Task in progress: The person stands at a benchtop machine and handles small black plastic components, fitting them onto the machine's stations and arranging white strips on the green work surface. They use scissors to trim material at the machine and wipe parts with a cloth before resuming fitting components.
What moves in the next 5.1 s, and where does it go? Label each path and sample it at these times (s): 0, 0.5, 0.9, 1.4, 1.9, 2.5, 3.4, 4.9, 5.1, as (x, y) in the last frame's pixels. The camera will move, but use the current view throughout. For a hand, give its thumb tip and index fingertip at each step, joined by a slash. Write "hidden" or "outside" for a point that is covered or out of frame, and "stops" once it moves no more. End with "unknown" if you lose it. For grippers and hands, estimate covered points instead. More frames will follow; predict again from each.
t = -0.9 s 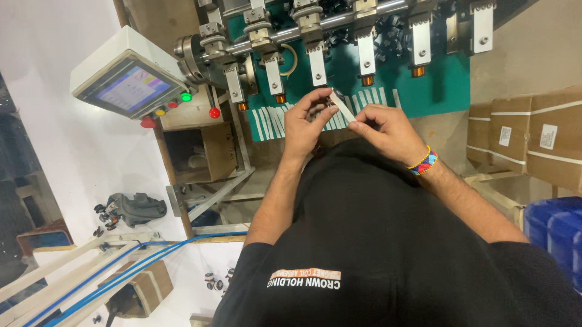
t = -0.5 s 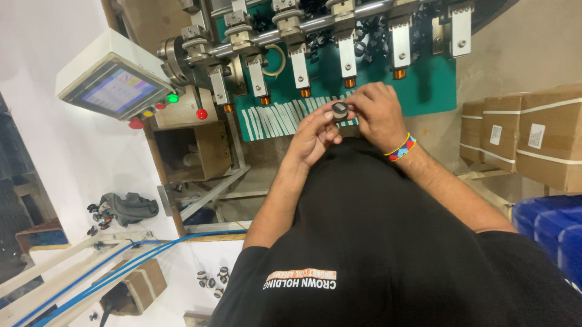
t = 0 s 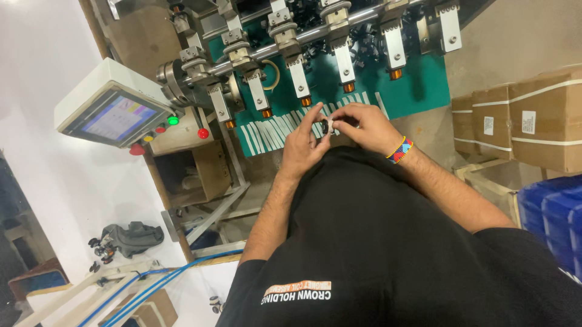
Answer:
black bobbin with copper winding: (326, 126) (319, 135) (341, 136) (409, 84) (403, 83) stops
black bobbin with copper winding: (397, 74) (397, 74) (397, 74) (397, 74) (397, 74) (354, 133) (331, 118) (336, 132) (325, 140)
white tape strip: (330, 125) (328, 137) (345, 134) hidden hidden (407, 81) stops
left hand: (326, 139)/(317, 104) (320, 147)/(309, 110) (344, 141)/(332, 119) (388, 68)/(406, 47) (368, 86)/(364, 93) (351, 143)/(355, 124) (332, 127)/(329, 109) (338, 140)/(332, 125) (330, 148)/(325, 133)
right hand: (335, 125)/(333, 116) (325, 130)/(326, 125) (346, 137)/(347, 128) (406, 90)/(406, 75) (402, 77)/(388, 76) (357, 117)/(364, 139) (338, 139)/(340, 144) (365, 95)/(364, 85) (362, 93)/(363, 89)

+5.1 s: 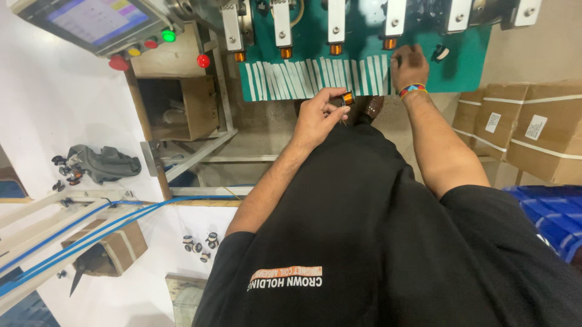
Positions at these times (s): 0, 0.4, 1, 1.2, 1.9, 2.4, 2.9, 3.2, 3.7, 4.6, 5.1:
black bobbin with copper winding: (346, 99) (335, 91) (374, 91) (373, 83) (359, 89) (342, 104) (446, 80) (448, 68) (453, 48) stops
black bobbin with copper winding: (390, 43) (390, 43) (390, 43) (390, 43) (390, 43) (390, 43) (390, 43) (390, 43) (385, 43) (334, 73) (359, 78)
white tape strip: (394, 75) (344, 117) (371, 104) (375, 91) (359, 89) hidden hidden hidden (456, 48) stops
left hand: (345, 109)/(344, 91) (336, 101)/(334, 80) (367, 102)/(374, 82) (372, 90)/(375, 69) (352, 104)/(356, 63) (342, 111)/(338, 78) (374, 66)/(401, 41) (377, 30)/(378, 26) (379, 58)/(378, 65) (331, 85)/(334, 62) (355, 88)/(356, 68)
right hand: (390, 55)/(393, 51) (352, 113)/(354, 101) (377, 112)/(379, 101) (389, 108)/(389, 109) (374, 89)/(373, 82) (348, 117)/(346, 100) (440, 77)/(448, 75) (439, 55)/(443, 46) (389, 41)/(373, 49) (351, 96)/(343, 106) (361, 99)/(359, 100)

